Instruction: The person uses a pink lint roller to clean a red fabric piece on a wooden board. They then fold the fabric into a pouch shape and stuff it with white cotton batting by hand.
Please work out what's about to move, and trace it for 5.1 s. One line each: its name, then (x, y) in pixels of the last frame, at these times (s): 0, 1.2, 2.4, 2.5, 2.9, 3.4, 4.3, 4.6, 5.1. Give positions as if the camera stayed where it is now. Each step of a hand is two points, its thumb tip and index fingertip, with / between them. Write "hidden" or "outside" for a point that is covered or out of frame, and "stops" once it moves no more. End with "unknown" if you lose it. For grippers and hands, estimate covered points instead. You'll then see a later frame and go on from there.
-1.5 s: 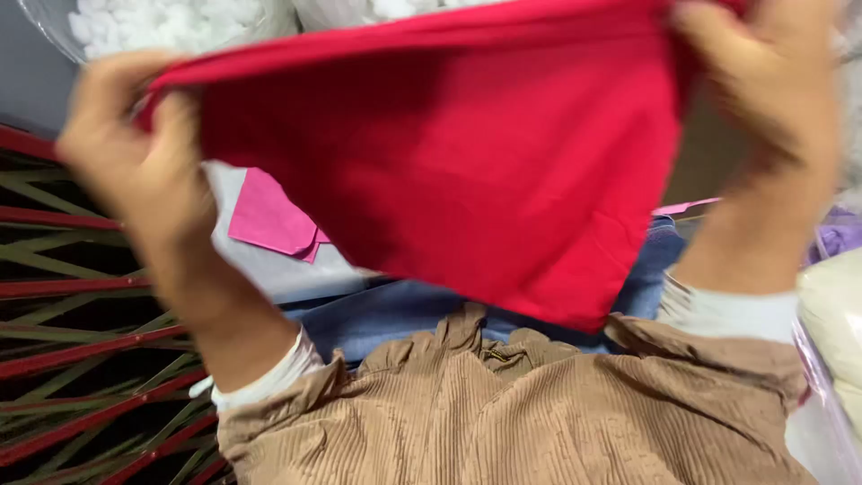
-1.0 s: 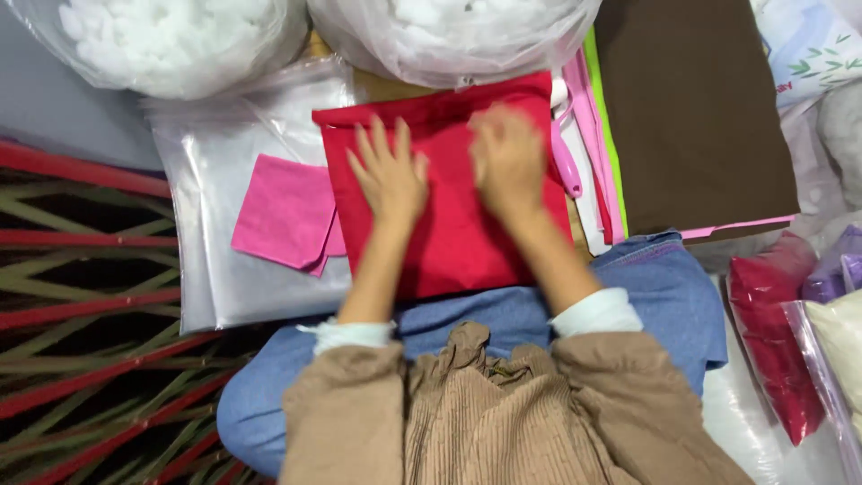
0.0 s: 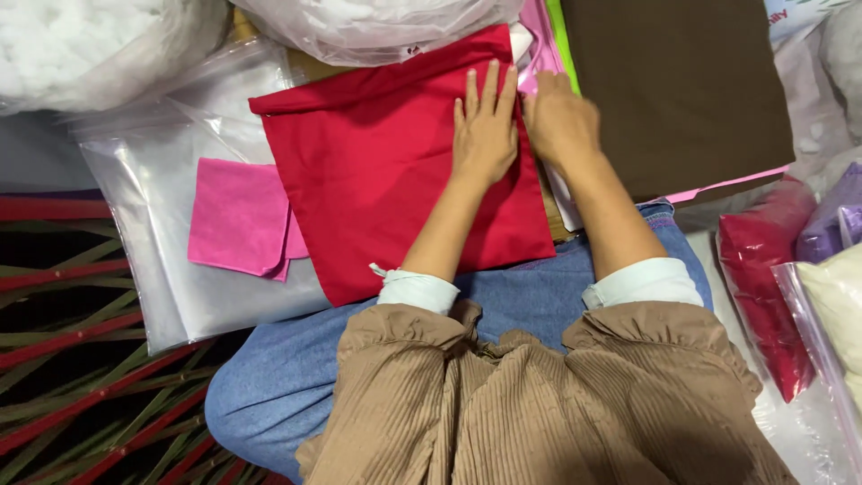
red fabric cover: (404, 168) (397, 173) (409, 192) (409, 190) (409, 173) (392, 169) (402, 181) (398, 196) (411, 204)
pink lint roller: (525, 57) (487, 223) (467, 171) (509, 120) (469, 55) (426, 81) (430, 263) (512, 232) (459, 219)
left hand: (511, 123)/(511, 69) (385, 224)/(359, 196) (377, 192)/(355, 165) (348, 174)/(322, 154) (351, 111)/(306, 71) (358, 107)/(334, 86) (407, 231)/(379, 207) (401, 252)/(372, 227) (411, 251)/(382, 225)
right hand: (531, 96)/(546, 82) (557, 189)/(548, 180) (520, 130)/(511, 136) (563, 96)/(553, 95) (532, 64)/(522, 49) (499, 100)/(490, 83) (483, 236)/(468, 225) (561, 209)/(546, 197) (506, 201)/(490, 185)

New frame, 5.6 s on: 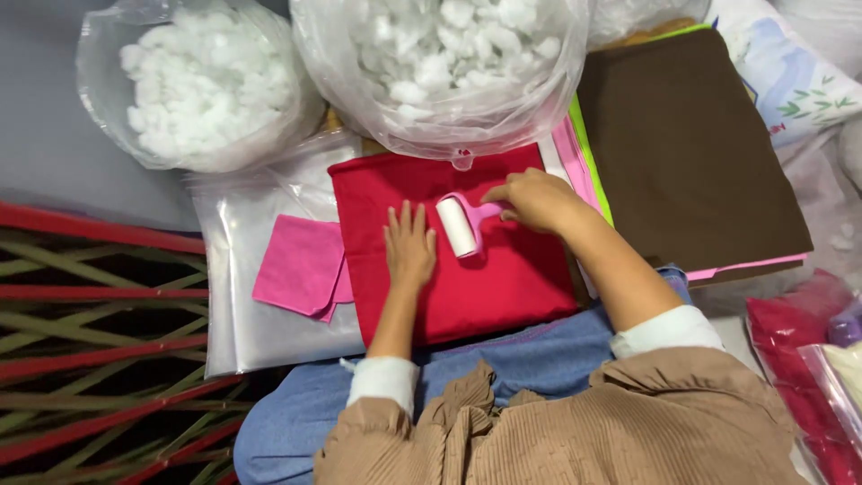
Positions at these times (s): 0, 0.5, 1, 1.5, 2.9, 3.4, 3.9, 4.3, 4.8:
red fabric cover: (455, 256) (461, 225) (449, 215) (456, 249) (435, 197) (435, 197) (435, 197) (443, 226) (451, 217)
pink lint roller: (467, 221) (515, 148) (554, 90) (527, 227) (529, 207) (529, 207) (529, 207) (541, 242) (571, 224)
large plastic bag of cotton stuffing: (442, 61) (442, 61) (442, 61) (442, 61) outside outside (427, 20) (426, 107) (426, 107)
left hand: (432, 233)/(421, 208) (424, 168)/(412, 147) (425, 144)/(405, 128) (446, 269)/(424, 244) outside (418, 5)/outside (394, 24)/outside (449, 266)/(444, 235) (439, 243)/(440, 215)
right hand: (507, 219)/(493, 204) (562, 144)/(552, 129) (594, 93)/(592, 70) (572, 236)/(562, 213) outside outside unknown

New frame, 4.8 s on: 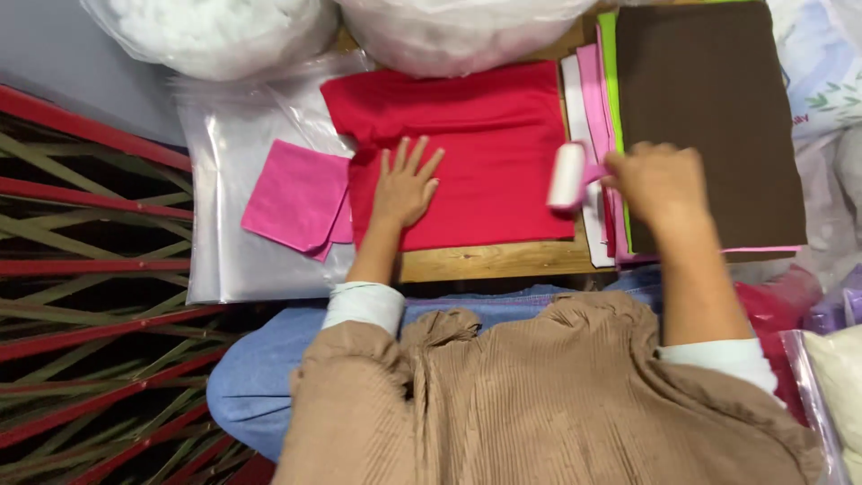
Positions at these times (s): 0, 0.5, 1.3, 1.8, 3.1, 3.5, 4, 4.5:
red fabric cover: (455, 159) (452, 153) (439, 167) (451, 167) (453, 191) (455, 182) (455, 176) (456, 163)
pink lint roller: (579, 176) (582, 198) (582, 199) (613, 187) (541, 154) (556, 118) (532, 58) (506, 79)
left hand: (438, 186)/(444, 156) (433, 211)/(411, 183) (432, 212)/(410, 187) (433, 216)/(411, 189) (417, 232)/(399, 213) (399, 182)/(383, 159) (419, 131)/(405, 104) (440, 81)/(433, 66)
right hand: (602, 189)/(609, 183) (612, 202)/(612, 184) (597, 201)/(598, 187) (616, 189)/(644, 178) (564, 160)/(561, 141) (580, 128)/(574, 108) (569, 84)/(563, 57) (556, 100)/(545, 82)

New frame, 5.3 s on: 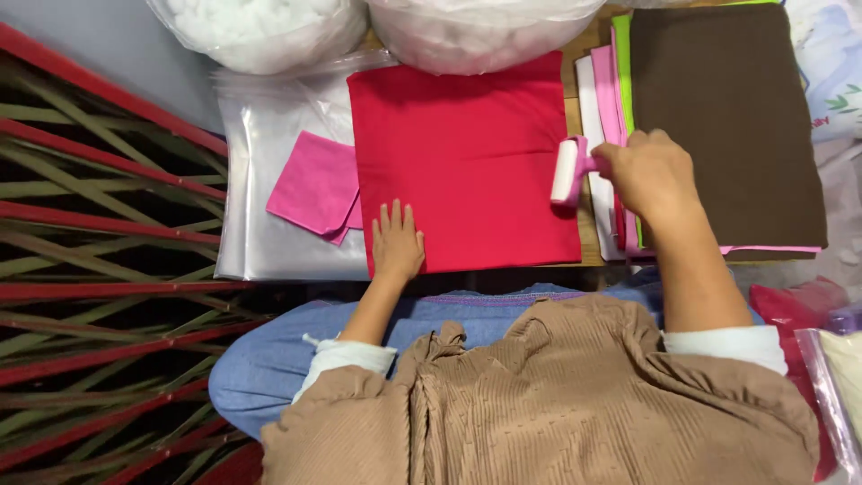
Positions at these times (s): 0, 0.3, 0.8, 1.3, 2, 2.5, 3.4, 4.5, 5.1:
red fabric cover: (465, 168) (460, 159) (471, 162) (466, 182) (472, 197) (464, 200) (467, 173) (542, 208) (488, 165)
pink lint roller: (576, 170) (506, 225) (559, 239) (595, 210) (490, 192) (487, 171) (686, 61) (691, 99) (691, 99)
left hand: (424, 231)/(411, 207) (437, 243)/(420, 214) (446, 204)/(423, 176) (429, 248)/(409, 216) (449, 242)/(428, 209) (451, 181)/(437, 150) (538, 179)/(565, 159) (315, 110)/(308, 107) (303, 51)/(309, 34)
right hand: (598, 175)/(589, 163) (545, 230)/(533, 213) (598, 245)/(583, 226) (627, 216)/(618, 198) (538, 193)/(528, 178) (532, 168)/(519, 151) (667, 126)/(692, 104) (795, 232)/(767, 185) (666, 12)/(662, 1)

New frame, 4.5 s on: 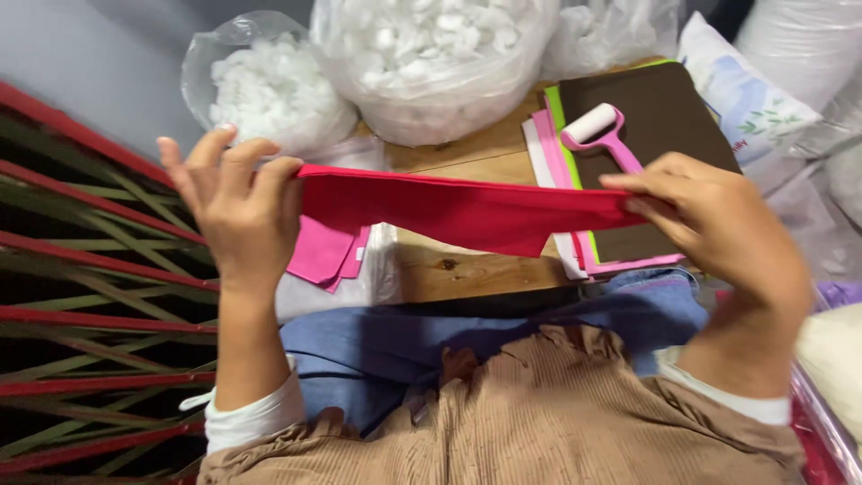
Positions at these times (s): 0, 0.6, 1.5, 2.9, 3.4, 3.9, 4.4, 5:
red fabric cover: (458, 212) (447, 206) (452, 199) (454, 213) (446, 201) (447, 201) (435, 201) (450, 228)
pink lint roller: (599, 133) (599, 133) (558, 133) (494, 199) (456, 158) (473, 138) (504, 189) (555, 237)
left hand: (300, 165)/(294, 162) (302, 142)/(306, 130) (417, 264)/(403, 248) (403, 254)/(386, 234) (412, 205)/(398, 185) (420, 176)/(404, 158) (425, 231)/(406, 209) (432, 270)/(410, 250)
right hand: (643, 208)/(610, 177) (556, 84)/(552, 77) (587, 173)/(600, 166) (521, 200)/(522, 185) (491, 163)/(493, 148) (503, 140)/(506, 124) (532, 185)/(528, 170) (587, 234)/(584, 217)

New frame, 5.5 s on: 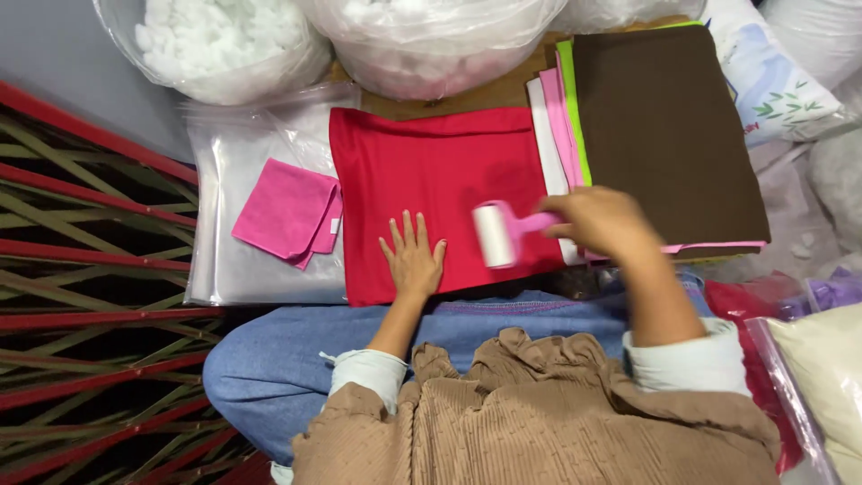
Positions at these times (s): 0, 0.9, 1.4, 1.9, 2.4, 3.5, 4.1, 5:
red fabric cover: (444, 202) (432, 206) (439, 181) (438, 174) (447, 171) (434, 173) stops
pink lint roller: (506, 232) (472, 164) (464, 132) (494, 76) (493, 130) (460, 184) (459, 237) (463, 226)
left hand: (440, 242)/(418, 215) (405, 160)/(398, 149) (405, 154)/(384, 130) (404, 128)/(398, 101) (390, 169)/(378, 144) (383, 229)/(366, 202) (391, 241)/(371, 214) (401, 239)/(383, 212)
right hand: (557, 235)/(551, 214) (519, 154)/(517, 139) (507, 130)/(508, 114) (528, 73)/(530, 57) (524, 135)/(525, 115) (498, 188)/(501, 167) (501, 236)/(496, 215) (501, 227)/(498, 209)

